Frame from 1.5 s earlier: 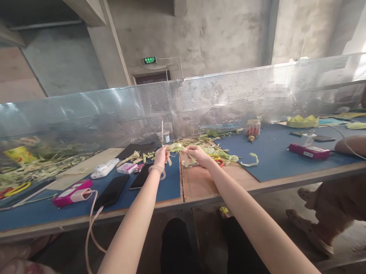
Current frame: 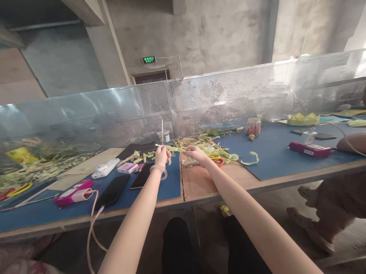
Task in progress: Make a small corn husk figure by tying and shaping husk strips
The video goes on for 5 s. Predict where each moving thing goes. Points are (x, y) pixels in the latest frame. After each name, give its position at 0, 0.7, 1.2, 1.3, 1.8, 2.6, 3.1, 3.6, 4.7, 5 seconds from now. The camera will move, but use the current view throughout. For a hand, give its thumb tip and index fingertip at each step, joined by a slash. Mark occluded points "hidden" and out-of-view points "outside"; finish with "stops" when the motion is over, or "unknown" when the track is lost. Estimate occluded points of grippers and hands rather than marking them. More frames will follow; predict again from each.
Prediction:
left hand: (166, 147)/(167, 150) (161, 147)/(165, 148) (170, 145)/(177, 151) (171, 145)/(177, 152) (176, 149)/(177, 153) (175, 148)/(177, 151) (171, 146)/(171, 148) (173, 146)/(175, 150) (171, 145)/(173, 150) (176, 146)/(177, 152)
right hand: (184, 154)/(185, 153) (182, 156)/(183, 156) (181, 152)/(182, 156) (181, 152)/(183, 155) (183, 149)/(182, 150) (183, 146)/(183, 152) (182, 150)/(182, 150) (177, 158)/(177, 162) (178, 155)/(177, 148) (183, 147)/(176, 148)

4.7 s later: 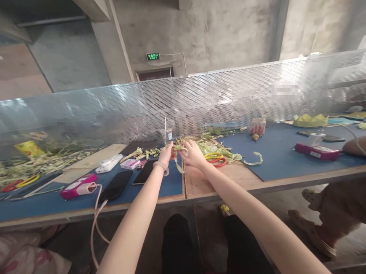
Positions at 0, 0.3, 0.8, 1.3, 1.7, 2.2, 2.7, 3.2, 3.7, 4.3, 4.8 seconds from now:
left hand: (174, 142)/(175, 148) (179, 144)/(180, 150) (182, 146)/(182, 150) (181, 146)/(181, 149) (182, 147)/(181, 150) (182, 149)/(182, 152) (182, 150)/(181, 152) (181, 147)/(182, 151) (184, 151)/(184, 154) (175, 145)/(176, 148) (172, 143)/(176, 148)
right hand: (181, 152)/(180, 146) (185, 144)/(179, 146) (188, 142)/(182, 148) (187, 143)/(182, 143) (181, 147)/(177, 146) (182, 150)/(179, 148) (182, 150)/(179, 150) (182, 147)/(182, 146) (180, 145)/(180, 143) (179, 146)/(182, 149) (179, 151)/(181, 152)

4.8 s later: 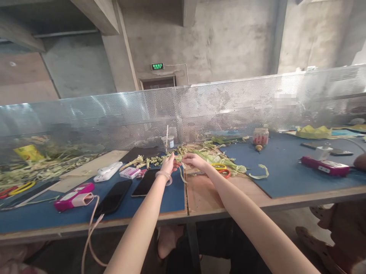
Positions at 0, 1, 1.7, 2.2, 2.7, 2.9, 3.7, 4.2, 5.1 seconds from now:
right hand: (182, 161)/(184, 162) (180, 157)/(183, 161) (183, 154)/(183, 157) (184, 154)/(184, 157) (183, 155)/(184, 158) (183, 155)/(185, 158) (179, 158)/(184, 162) (181, 155)/(181, 158) (184, 156)/(186, 157)

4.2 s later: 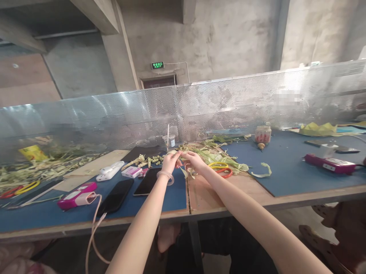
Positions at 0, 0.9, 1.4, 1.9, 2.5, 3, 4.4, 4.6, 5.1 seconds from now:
left hand: (181, 152)/(183, 157) (171, 150)/(182, 153) (176, 149)/(181, 160) (185, 156)/(184, 162) (180, 152)/(179, 157) (183, 153)/(181, 160) stops

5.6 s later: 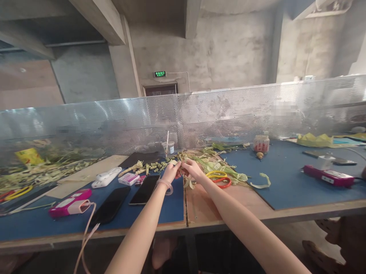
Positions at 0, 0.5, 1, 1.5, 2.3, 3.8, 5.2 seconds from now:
left hand: (182, 162)/(181, 168) (181, 161)/(180, 166) (179, 160)/(178, 167) (175, 159)/(176, 164) (183, 162)/(184, 165) (185, 167)/(184, 169) (185, 166)/(185, 168)
right hand: (183, 166)/(183, 167) (184, 165)/(184, 166) (181, 166)/(183, 168) (182, 165)/(184, 166) (183, 162)/(183, 166) (185, 158)/(183, 163) (185, 159)/(183, 161)

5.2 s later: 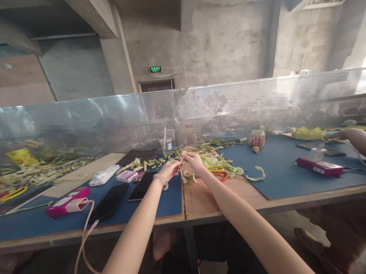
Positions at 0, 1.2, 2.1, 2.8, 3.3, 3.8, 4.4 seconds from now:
left hand: (182, 162)/(182, 164) (175, 157)/(176, 157) (177, 159)/(177, 159) (181, 161)/(182, 162) (181, 163)/(182, 163) (179, 161)/(179, 163) (178, 159)/(180, 162)
right hand: (182, 155)/(181, 157) (176, 163)/(180, 165) (175, 168)/(177, 170) (182, 156)/(181, 161) (183, 155)/(182, 160) (181, 159)/(185, 165) (183, 160)/(179, 160)

